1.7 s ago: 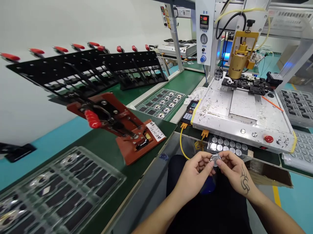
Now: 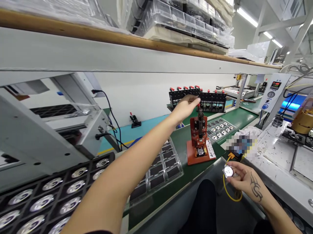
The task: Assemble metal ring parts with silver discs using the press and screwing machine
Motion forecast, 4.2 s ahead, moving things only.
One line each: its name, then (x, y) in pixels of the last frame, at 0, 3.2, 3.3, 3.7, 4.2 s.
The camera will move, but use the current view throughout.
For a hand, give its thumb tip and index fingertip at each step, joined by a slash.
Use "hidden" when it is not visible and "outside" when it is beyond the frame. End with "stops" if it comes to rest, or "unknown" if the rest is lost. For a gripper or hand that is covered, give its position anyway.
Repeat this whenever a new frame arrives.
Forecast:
red press lever handle: (199, 104) (197, 143) stops
metal ring part with silver disc: (228, 171) (194, 149) (194, 149) hidden hidden
metal ring part: hidden (158, 138) (168, 145) (258, 190) outside
left hand: (157, 103)/(156, 104) (109, 157)/(107, 158) (124, 156)/(125, 156) (198, 176)/(206, 176) (248, 152)/(250, 144)

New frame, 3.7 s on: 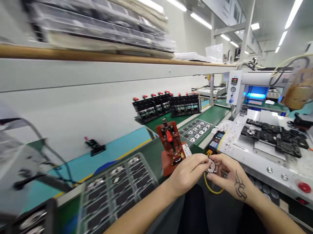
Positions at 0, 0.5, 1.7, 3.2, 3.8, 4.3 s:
metal ring part: (212, 166) outside hidden hidden hidden hidden
metal ring part: (251, 132) (274, 139) (241, 136) outside (289, 226) (253, 204)
silver disc: hidden hidden hidden hidden outside (282, 223)
left hand: (166, 172)/(172, 170) (209, 136)/(210, 129) (191, 138)/(191, 129) (217, 210)/(221, 202) (221, 204)/(215, 190) (204, 193)/(206, 189)
right hand: (166, 178)/(165, 163) (239, 168)/(240, 158) (205, 133)/(206, 133) (233, 213)/(226, 209) (242, 203)/(239, 204) (223, 200)/(226, 212)

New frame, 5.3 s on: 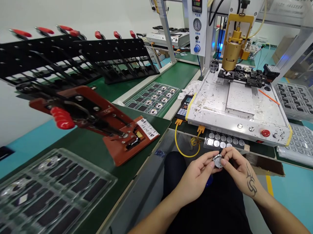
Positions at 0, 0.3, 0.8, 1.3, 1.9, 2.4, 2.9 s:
metal ring part: (218, 161) (218, 161) (218, 156) (213, 156) (203, 153) (189, 124) (161, 115)
silver disc: (219, 162) (218, 163) (218, 156) (213, 155) (203, 152) (190, 124) (163, 114)
left hand: (177, 165)/(180, 154) (177, 168)/(179, 157) (173, 163)/(170, 151) (172, 165)/(170, 163) (164, 164)/(162, 164) (59, 119)/(40, 145) outside
right hand: (182, 162)/(184, 167) (181, 163)/(185, 168) (176, 160)/(176, 160) (172, 162)/(171, 161) (167, 169)/(159, 158) (153, 150)/(151, 138) (118, 144)/(119, 136)

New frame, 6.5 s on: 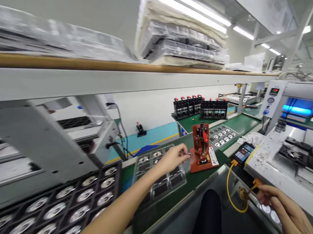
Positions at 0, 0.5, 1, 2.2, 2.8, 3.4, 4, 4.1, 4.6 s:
metal ring part: (292, 154) (292, 154) outside outside outside outside (308, 183) (307, 183) (301, 185)
metal ring part: (189, 155) (294, 217) outside hidden hidden hidden hidden hidden outside
left hand: (150, 158)/(146, 158) (222, 187)/(224, 190) (249, 156)/(250, 147) (247, 167)/(237, 158) (252, 157)/(244, 155) (254, 168)/(245, 165) (225, 155)/(221, 154) (224, 157)/(220, 156) (221, 160)/(218, 159)
right hand: (226, 200)/(216, 192) (219, 195)/(219, 180) outside (248, 153)/(252, 157) (251, 161)/(249, 156) (253, 155)/(256, 156) (238, 172)/(241, 174) (235, 173)/(239, 173) (242, 171)/(243, 176)

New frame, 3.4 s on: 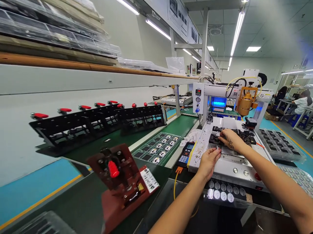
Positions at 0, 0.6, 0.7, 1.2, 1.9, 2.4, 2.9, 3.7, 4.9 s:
metal ring part: (215, 150) (198, 150) (198, 151) (196, 153) (193, 156) (203, 163) (206, 195) (234, 206) (209, 199)
metal ring part: hidden hidden hidden (213, 152) (216, 134) (218, 137) (216, 142) (216, 142) hidden
left hand: (179, 152)/(175, 152) (159, 153)/(158, 153) (159, 156)/(158, 155) (157, 160)/(156, 158) (155, 165)/(155, 162) (165, 169)/(162, 163) (168, 197)/(166, 186) (187, 213)/(189, 202) (176, 210)/(179, 202)
right hand: (178, 141)/(180, 142) (173, 160)/(175, 161) (172, 161)/(174, 160) (174, 158)/(176, 161) (176, 143)/(176, 146) (178, 140)/(177, 138) (229, 177)/(236, 179) (201, 213)/(200, 215) (187, 207)/(192, 219)

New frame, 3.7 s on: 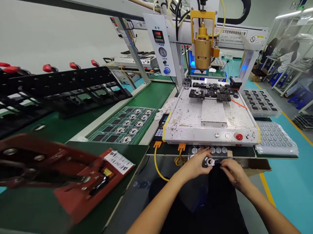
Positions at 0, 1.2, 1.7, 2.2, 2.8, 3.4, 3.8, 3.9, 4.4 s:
red press lever handle: outside outside outside outside outside outside outside outside (52, 99)
metal ring part: (209, 162) (190, 168) (190, 168) (191, 168) (191, 162) (186, 163) (177, 162) (171, 156) (152, 143)
silver disc: hidden (200, 167) (193, 169) (194, 169) (193, 161) (188, 162) (179, 159) (174, 152) (157, 138)
left hand: (169, 171)/(170, 163) (154, 181)/(159, 170) (155, 184)/(160, 171) (160, 185)/(163, 173) (154, 181)/(150, 168) (151, 181)/(150, 182) (142, 188)/(143, 182) (96, 186)/(98, 178) outside
right hand: (181, 169)/(180, 170) (166, 175)/(172, 181) (161, 178)/(166, 183) (162, 180)/(167, 184) (158, 175)/(160, 175) (153, 181)/(152, 174) (149, 186)/(139, 178) (146, 181)/(137, 173) (119, 179)/(114, 165)

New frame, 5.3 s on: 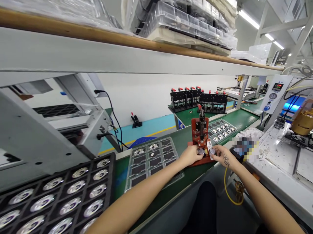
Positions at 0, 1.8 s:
metal ring part: (212, 151) (180, 145)
metal ring part: (201, 152) (130, 197)
left hand: (162, 159)/(161, 157) outside

